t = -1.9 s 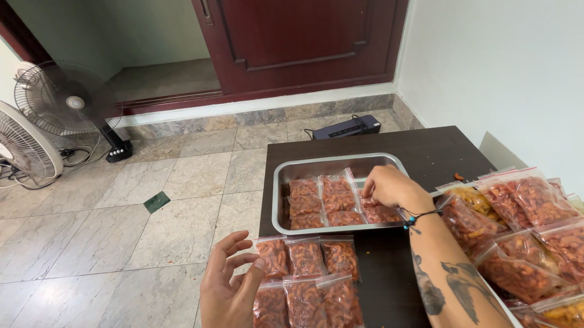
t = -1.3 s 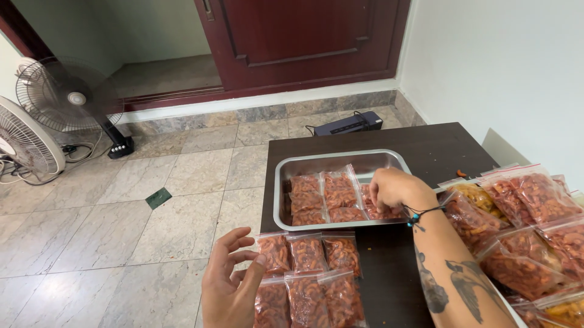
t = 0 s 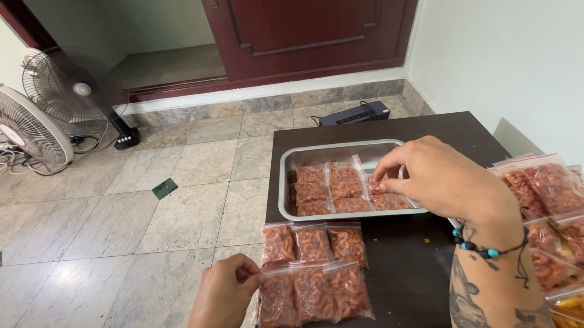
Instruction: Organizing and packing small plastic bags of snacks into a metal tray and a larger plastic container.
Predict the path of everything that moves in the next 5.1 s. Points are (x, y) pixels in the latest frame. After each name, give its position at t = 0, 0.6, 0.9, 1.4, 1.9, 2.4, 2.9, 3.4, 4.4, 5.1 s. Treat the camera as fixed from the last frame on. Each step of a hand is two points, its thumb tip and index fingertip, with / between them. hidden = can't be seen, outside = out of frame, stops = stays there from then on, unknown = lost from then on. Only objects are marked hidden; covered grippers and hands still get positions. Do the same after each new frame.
small zip bag of red snacks: (276, 295) (276, 292) (275, 283) (296, 274) (337, 158) (375, 154) (376, 165) (373, 170) (385, 166) (385, 166)
left hand: (262, 277)/(260, 283) (256, 264)/(252, 273) (253, 253)/(250, 263) (261, 246)/(260, 254) (219, 235)/(237, 227) (220, 234)/(235, 225) (232, 237)/(244, 227) (240, 244)/(248, 236) (261, 251)/(261, 241) (265, 254)/(266, 243)
right hand: (389, 179)/(377, 192) (376, 183)/(374, 202) (309, 209)/(301, 207) (280, 248)/(261, 242) (350, 147)/(339, 140) (395, 146)/(389, 136) (385, 158)/(363, 158) (380, 176)/(367, 162) (348, 183)/(347, 165) (342, 173)/(359, 190)

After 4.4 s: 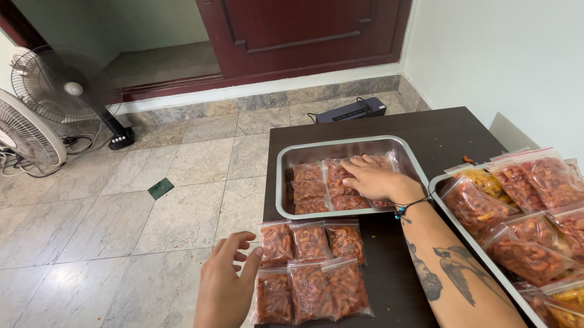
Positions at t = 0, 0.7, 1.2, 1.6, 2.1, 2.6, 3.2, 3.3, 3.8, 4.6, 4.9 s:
small zip bag of red snacks: (276, 243) (276, 243) (276, 243) (276, 243) (276, 243) (276, 243) (275, 240) (271, 241) (282, 258) (308, 199) (308, 201)
left hand: (257, 249)/(257, 240) (262, 253)/(262, 242) (263, 252)/(262, 242) (261, 255)/(263, 242) (265, 257)/(261, 241) (273, 259)/(261, 236) (262, 247)/(261, 240) (254, 245)/(252, 242) (268, 261)/(264, 253) (250, 242)/(248, 234) (253, 244)/(251, 235)
right hand: (345, 179)/(343, 162) (338, 170)/(356, 186) (337, 177)/(341, 164) (337, 178)/(342, 167) (342, 157)/(346, 139) (369, 154)/(360, 126) (363, 165)/(351, 142) (354, 168)/(344, 146) (283, 248)/(255, 234) (309, 188)/(306, 187) (311, 195)/(306, 195)

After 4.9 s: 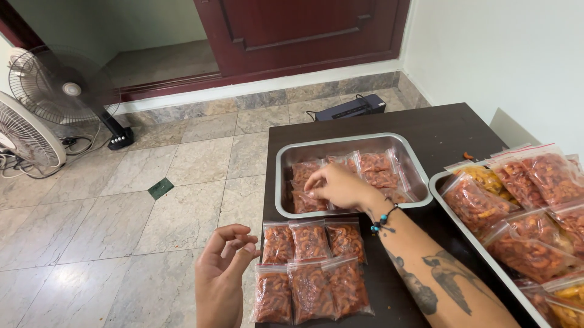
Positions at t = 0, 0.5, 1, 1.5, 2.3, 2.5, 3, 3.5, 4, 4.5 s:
small zip bag of red snacks: (273, 294) (273, 294) (273, 294) (273, 294) (277, 296) (275, 297) (263, 294) (258, 241) (264, 240) (280, 200)
left hand: (252, 244)/(250, 236) (253, 244)/(252, 237) (254, 247)/(257, 241) (274, 281)/(265, 264) (261, 289)/(258, 279) (264, 289)/(259, 273) (250, 280)/(238, 275) (251, 252)/(247, 230) (249, 244)/(254, 233) (241, 239)/(238, 218)
right hand: (310, 195)/(306, 195) (311, 203)/(307, 206) (314, 203)/(308, 208) (323, 182)/(314, 184) (302, 210)/(297, 199) (303, 210)/(299, 200) (266, 233)/(254, 215) (261, 240)/(250, 216) (258, 230)/(260, 232) (274, 185)/(267, 194)

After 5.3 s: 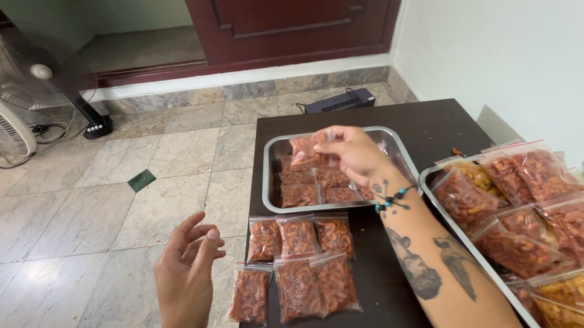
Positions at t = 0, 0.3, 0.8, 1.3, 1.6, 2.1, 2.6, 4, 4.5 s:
small zip bag of red snacks: (310, 151) (297, 164) (296, 174) stops
small zip bag of red snacks: (250, 293) (250, 293) (250, 293) (256, 297) (247, 293) (366, 293) (370, 299) (378, 318) (376, 319)
left hand: (212, 230)/(206, 215) (208, 231)/(199, 215) (231, 254)/(217, 237) (260, 291)/(243, 284) (251, 284)/(238, 285) (373, 294)/(362, 269) (356, 298)/(341, 271) (364, 311)/(355, 285) (367, 312)/(366, 305)
right hand: (316, 147)/(312, 142) (299, 159)/(297, 153) (316, 168)/(320, 149) (400, 279)/(394, 267) (399, 276)/(392, 264) (404, 273)/(381, 260) (387, 302)/(374, 287) (383, 315)/(375, 314) (380, 324)/(370, 301)

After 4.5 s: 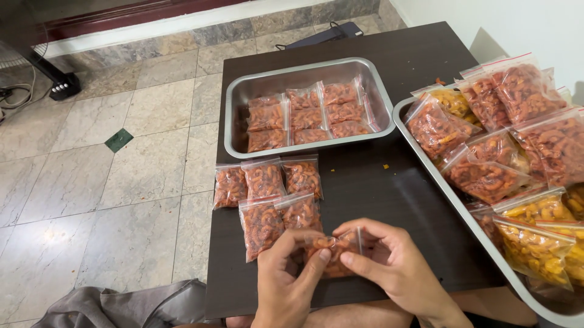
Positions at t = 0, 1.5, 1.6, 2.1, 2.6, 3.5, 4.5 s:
small zip bag of red snacks: (333, 253) (261, 95) (260, 97) (256, 98) (256, 97) (262, 98) (262, 98)
left hand: (327, 248)/(326, 242) (316, 238)/(306, 216) (316, 239)/(306, 216) (319, 239)/(307, 215) (318, 239)/(308, 213) (320, 240)/(310, 214) (265, 232)/(238, 208)
right hand: (341, 258)/(334, 238) (269, 87)/(274, 86) (267, 93)/(270, 80) (264, 93)/(261, 91) (266, 93)/(261, 90) (263, 131)/(264, 131) (322, 173)/(316, 166)

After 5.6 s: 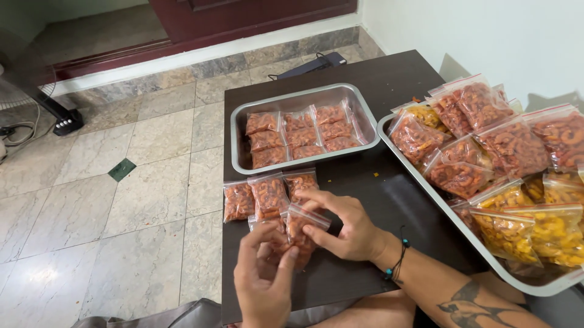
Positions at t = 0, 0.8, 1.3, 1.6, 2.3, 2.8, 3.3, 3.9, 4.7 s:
small zip bag of red snacks: (299, 233) (303, 137) (304, 135) (300, 145) (304, 148) stops
small zip bag of red snacks: (307, 225) (307, 225) (307, 225) (307, 225) (307, 225) (305, 231) (299, 212) (338, 123) (338, 137)
left hand: (293, 248)/(276, 225) (253, 238)/(232, 220) (255, 237)/(236, 219) stops
right hand: (305, 227)/(300, 193) (312, 130)/(312, 110) (308, 126)/(301, 123) (315, 140)/(310, 147) (295, 175)/(291, 178) (310, 229)/(305, 218) (299, 209)/(280, 202) (355, 106)/(335, 108) (356, 128)/(347, 137)

